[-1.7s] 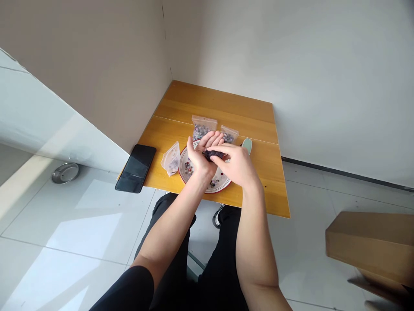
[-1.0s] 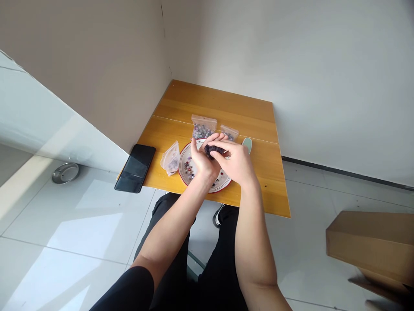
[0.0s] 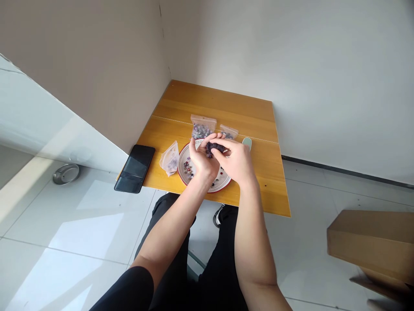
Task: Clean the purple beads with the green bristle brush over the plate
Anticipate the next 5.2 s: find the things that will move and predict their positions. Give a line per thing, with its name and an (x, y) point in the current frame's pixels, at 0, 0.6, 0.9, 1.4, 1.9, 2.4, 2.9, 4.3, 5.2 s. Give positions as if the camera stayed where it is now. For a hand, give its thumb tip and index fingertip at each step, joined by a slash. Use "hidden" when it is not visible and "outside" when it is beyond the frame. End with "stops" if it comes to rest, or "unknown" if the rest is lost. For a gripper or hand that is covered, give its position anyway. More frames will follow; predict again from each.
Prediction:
small dark cloth: (215, 149) (215, 150) (213, 153) (212, 152) (212, 153) (213, 152) (214, 151) (256, 160) (253, 161)
handful of purple beads: hidden hidden hidden hidden hidden hidden hidden (192, 150) (144, 144)
left hand: (194, 137)/(215, 136) (195, 137)/(216, 136) (197, 138)/(217, 137) (194, 138)/(214, 136) (194, 137)/(214, 136) (200, 139)/(215, 137) (203, 140)/(216, 138) (176, 127)/(194, 122) (120, 115)/(138, 113)
right hand: (215, 150)/(207, 141) (215, 152)/(207, 143) (213, 155)/(204, 148) (213, 154)/(203, 147) (214, 154)/(204, 147) (214, 154)/(204, 146) (217, 152)/(205, 144) (258, 156)/(259, 150) (172, 163)/(171, 164)

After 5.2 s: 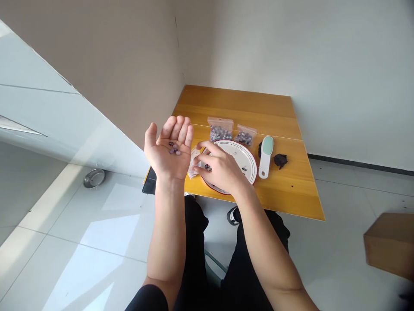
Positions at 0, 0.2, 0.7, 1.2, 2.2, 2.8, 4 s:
left hand: (153, 123)/(170, 120) (156, 122)/(171, 120) (161, 119)/(186, 123) (171, 116)/(193, 124) (222, 132)/(240, 141) (226, 137)/(239, 144) (227, 139)/(240, 145)
right hand: (197, 166)/(196, 167) (198, 164)/(194, 169) (201, 163)/(195, 169) (201, 163)/(197, 169) (232, 186)/(230, 175) (236, 175)/(232, 177) (243, 165)/(238, 167)

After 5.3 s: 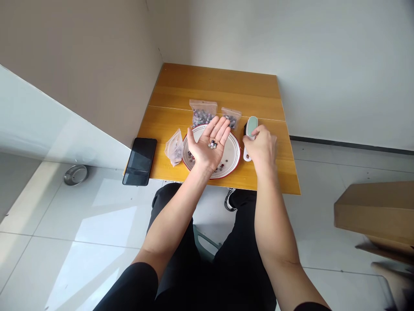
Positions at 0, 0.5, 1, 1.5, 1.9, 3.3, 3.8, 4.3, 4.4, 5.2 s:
green and white bristle brush: (250, 134) (225, 134) (216, 138) (215, 141) (215, 143) (213, 143) (216, 142) (217, 139) (218, 141) (221, 145)
left hand: (190, 127)/(216, 116) (188, 125)/(212, 114) (183, 128)/(209, 113) (185, 127)/(211, 114) (185, 128)/(210, 116) (184, 129)/(208, 116) (187, 129)/(212, 119) (185, 127)/(209, 118) (183, 127)/(208, 118) (187, 130)/(210, 121)
right hand: (247, 138)/(250, 134) (234, 144)/(230, 127) (225, 147)/(216, 132) (225, 149)/(216, 134) (223, 150)/(214, 135) (224, 150)/(214, 135) (224, 149)/(216, 135) (224, 149)/(216, 134) (225, 150)/(216, 135) (228, 152)/(218, 139)

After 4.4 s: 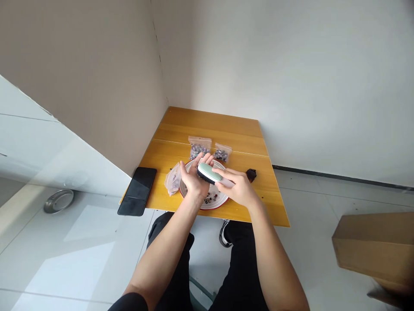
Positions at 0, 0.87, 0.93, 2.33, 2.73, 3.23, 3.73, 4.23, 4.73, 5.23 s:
green and white bristle brush: (212, 175) (216, 176) (215, 177) (215, 175) (215, 176) (217, 172) (235, 167) (238, 170) (236, 166) (236, 166)
right hand: (218, 182)/(211, 168) (221, 184)/(212, 172) (220, 184)/(212, 172) (221, 182)/(213, 167) (221, 182)/(214, 167) (222, 180)/(217, 164) (234, 170)/(235, 159) (236, 171)/(241, 162) (251, 172)/(251, 170) (250, 172)/(248, 168)

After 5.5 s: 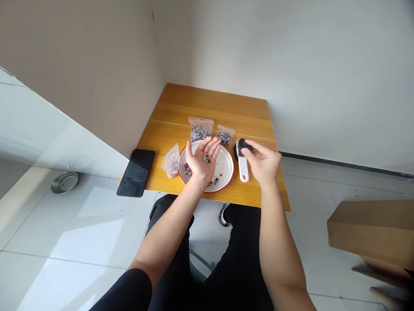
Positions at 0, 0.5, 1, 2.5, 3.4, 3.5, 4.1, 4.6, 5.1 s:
small dark cloth: (245, 145) (206, 162) (205, 161) (211, 158) stops
left hand: (189, 140)/(209, 137) (190, 141)/(215, 135) (193, 143)/(220, 136) (193, 143)/(218, 137) (200, 143)/(219, 138) (201, 143)/(220, 138) (197, 142)/(217, 138) (198, 143)/(217, 141) (199, 144)/(217, 142)
right hand: (243, 150)/(243, 142) (215, 163)/(207, 159) (216, 161)/(207, 158) (219, 161)/(210, 156) (221, 162)/(210, 158) (220, 162)/(209, 157) (221, 159)/(212, 154) stops

